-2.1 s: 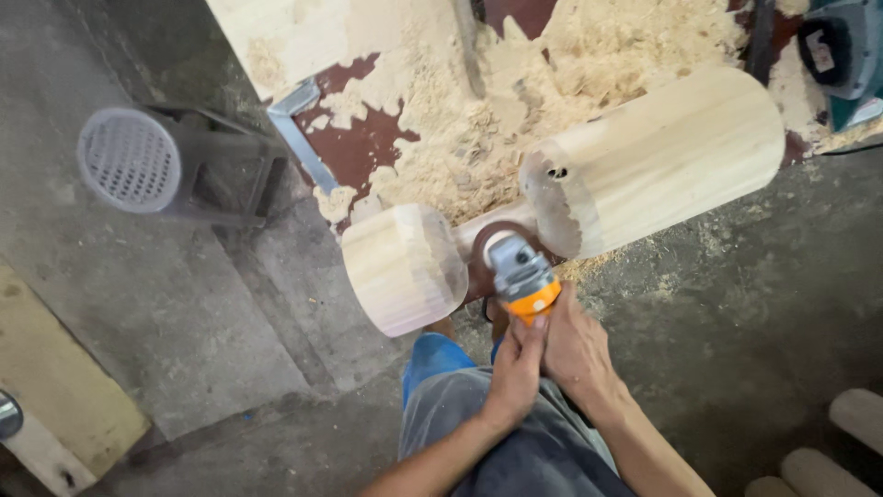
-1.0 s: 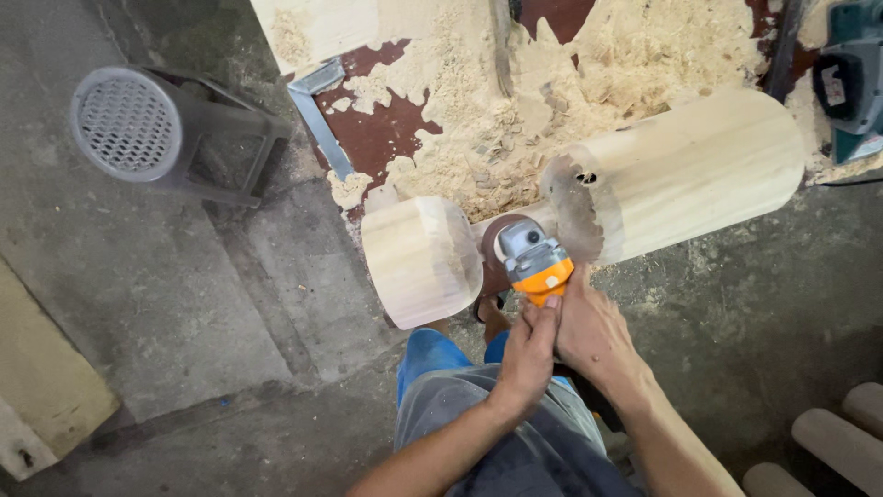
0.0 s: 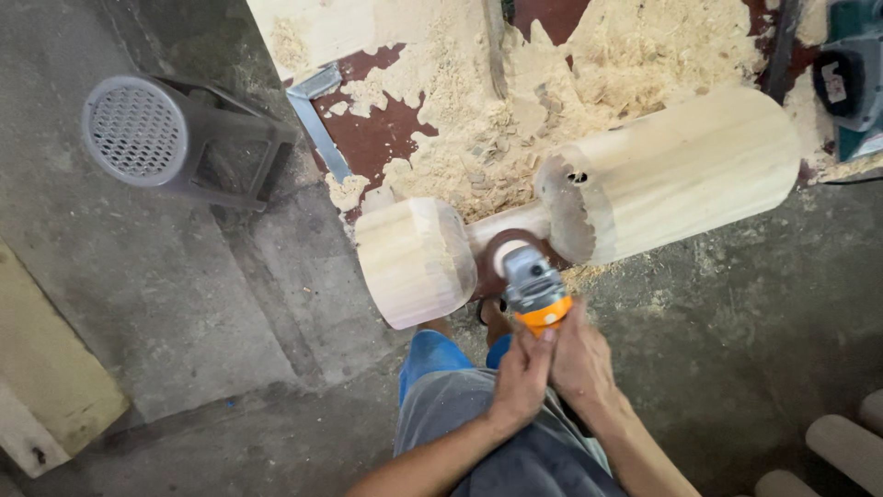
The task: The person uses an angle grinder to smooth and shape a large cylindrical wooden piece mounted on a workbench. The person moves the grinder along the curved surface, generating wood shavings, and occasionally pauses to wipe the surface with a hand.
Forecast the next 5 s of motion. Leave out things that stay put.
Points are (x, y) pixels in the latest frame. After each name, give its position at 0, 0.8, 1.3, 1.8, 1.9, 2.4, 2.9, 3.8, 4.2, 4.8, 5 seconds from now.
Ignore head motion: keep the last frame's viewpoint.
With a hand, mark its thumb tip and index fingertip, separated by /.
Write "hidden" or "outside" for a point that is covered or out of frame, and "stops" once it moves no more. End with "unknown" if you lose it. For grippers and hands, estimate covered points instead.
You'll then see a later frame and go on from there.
orange and gray angle grinder: (537, 294) (536, 245) (537, 263) (529, 247) (533, 239) (531, 267) (536, 277) (532, 283) (562, 326) (590, 349) (589, 348)
large cylindrical wooden piece with narrow neck: (608, 193) (608, 193) (608, 193) (608, 193) (608, 193) (608, 193) (608, 193) (608, 193) (608, 193) (595, 174) (595, 167)
left hand: (547, 333)/(549, 315) (543, 287)/(552, 289) (543, 308)/(541, 304) (538, 290)/(540, 285) (540, 281)/(549, 281) (539, 311)/(540, 295) (542, 320)/(530, 302) (537, 327)/(534, 305) (493, 272)/(478, 258) (477, 224)/(486, 167) (477, 236)/(477, 196)
right hand: (533, 327)/(567, 305) (518, 283)/(565, 264) (519, 300)/(568, 280) (513, 286)/(561, 270) (513, 277)/(564, 261) (515, 307)/(577, 274) (517, 310)/(564, 291) (514, 315)/(559, 288) (552, 357)/(593, 325) (575, 379)/(615, 358) (573, 376)/(613, 358)

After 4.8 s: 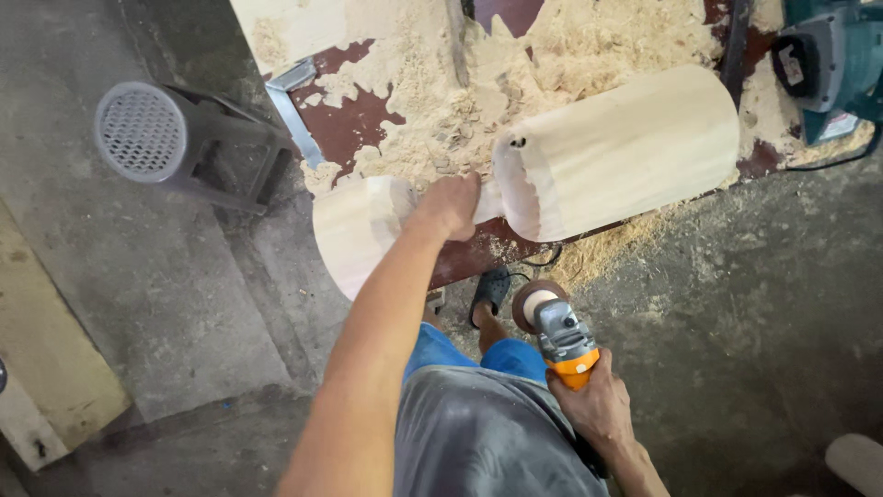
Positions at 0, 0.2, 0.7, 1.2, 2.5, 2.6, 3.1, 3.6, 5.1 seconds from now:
orange and gray angle grinder: (567, 345) (566, 344) (520, 291) (503, 257) (500, 245) (494, 248) (495, 244) (490, 245) (501, 258)
left hand: (456, 222)/(466, 170) (454, 232)/(458, 197) (509, 344)/(512, 334) (506, 295)/(527, 291) (503, 281)/(516, 272) (500, 287)/(515, 279) (502, 281)/(520, 274) (498, 283)/(512, 271) (505, 293)/(514, 279)
right hand: (551, 374)/(592, 355) (549, 371)/(591, 355) (501, 321)/(546, 307) (485, 288)/(530, 270) (484, 279)/(533, 256) (483, 284)/(528, 265) (489, 276)/(528, 255) (480, 274)/(519, 254) (494, 282)/(536, 255)

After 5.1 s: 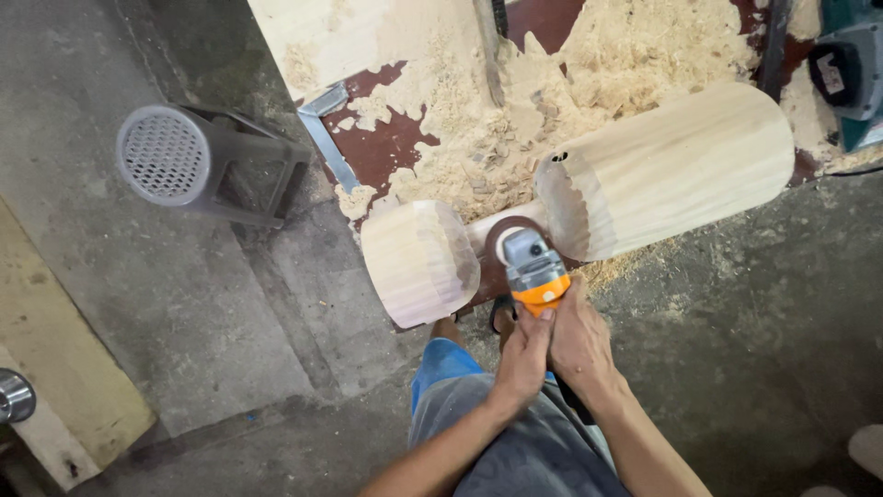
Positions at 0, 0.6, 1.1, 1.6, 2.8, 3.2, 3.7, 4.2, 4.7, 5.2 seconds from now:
orange and gray angle grinder: (537, 273) (523, 275) (528, 278) (522, 244) (531, 279) (528, 279) (534, 274) (538, 283) (570, 333) (595, 351)
large cylindrical wooden piece with narrow neck: (606, 192) (606, 192) (606, 192) (606, 192) (606, 192) (606, 192) (606, 192) (606, 192) (597, 188) (591, 181)
left hand: (545, 311)/(550, 294) (534, 314)/(540, 290) (537, 316)/(543, 294) (531, 282)/(548, 274) (539, 318)/(529, 295) (536, 319)/(536, 298) (536, 315)/(538, 297) (551, 324)/(545, 321) (495, 241)/(494, 184) (481, 250)/(473, 226)
right hand: (531, 300)/(573, 269) (513, 306)/(551, 274) (514, 310)/(556, 290) (528, 274)/(557, 253) (518, 311)/(558, 289) (515, 311)/(556, 288) (519, 305)/(561, 283) (520, 312)/(564, 292) (554, 360)/(595, 339) (574, 375)/(618, 361)

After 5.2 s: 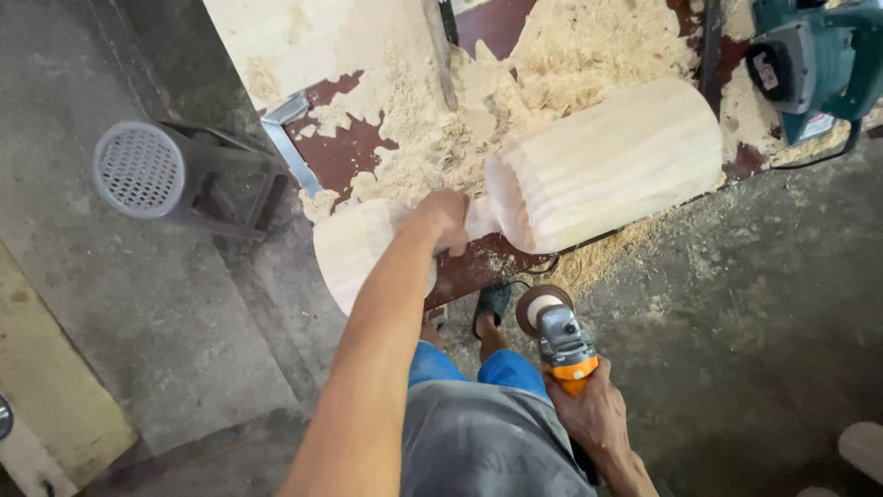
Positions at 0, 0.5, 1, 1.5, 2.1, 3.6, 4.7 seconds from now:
orange and gray angle grinder: (567, 352) (527, 309) (499, 268) (507, 270) (502, 270) (497, 254) (502, 250)
left hand: (453, 254)/(446, 232) (502, 374)/(492, 367) (508, 311)/(517, 297) (511, 311)/(523, 302) (505, 311)/(511, 300) (500, 291)/(515, 291) (511, 289)/(519, 302)
right hand: (546, 376)/(591, 362) (511, 338)/(553, 316) (485, 302)/(533, 278) (488, 300)/(535, 281) (489, 305)/(534, 281) (479, 286)/(539, 261) (489, 284)/(551, 239)

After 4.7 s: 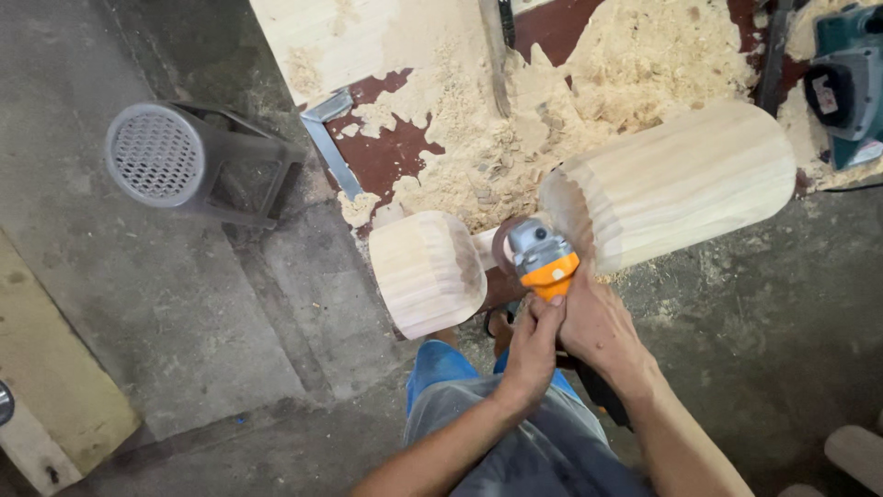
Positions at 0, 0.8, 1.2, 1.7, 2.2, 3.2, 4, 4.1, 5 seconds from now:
orange and gray angle grinder: (544, 258) (539, 287) (542, 284) (536, 261) (566, 309) (581, 325) (547, 268) stops
left hand: (555, 300)/(557, 311) (551, 327)/(545, 309) (550, 323)/(549, 305) (543, 306)/(548, 291) (516, 271)/(505, 271) (479, 247)/(478, 234) (551, 310)/(563, 298) (551, 310)/(560, 295) (550, 304)/(562, 289)
right hand: (533, 295)/(595, 248) (529, 318)/(567, 293) (528, 316)/(572, 288) (528, 296)/(568, 275) (556, 346)/(601, 321) (566, 358)/(607, 331) (529, 304)/(582, 276) (530, 305)/(579, 279) (528, 299)/(574, 278)

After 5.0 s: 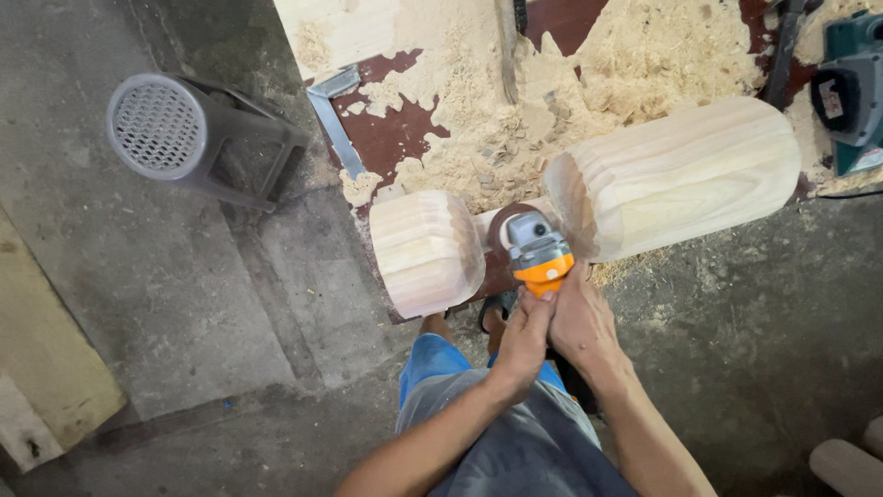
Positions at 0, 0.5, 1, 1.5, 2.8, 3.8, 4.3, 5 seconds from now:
orange and gray angle grinder: (539, 255) (531, 256) (531, 238) (539, 240) (534, 277) (572, 336) (585, 350) (544, 269)
large cylindrical wooden piece with narrow neck: (614, 195) (614, 195) (614, 195) (614, 195) (614, 195) (611, 189) (597, 188) (614, 192)
left hand: (545, 295)/(557, 283) (544, 292)/(560, 281) (538, 278)/(561, 272) (547, 281)/(562, 273) (540, 318)/(544, 300) (521, 236)/(517, 185) (491, 243)/(489, 206) (552, 315)/(561, 300)
right hand: (524, 290)/(570, 272) (523, 291)/(569, 269) (521, 274)/(567, 251) (525, 275)/(573, 258) (523, 308)/(562, 284) (557, 361)/(597, 338) (567, 376)/(607, 361) (533, 309)/(582, 273)

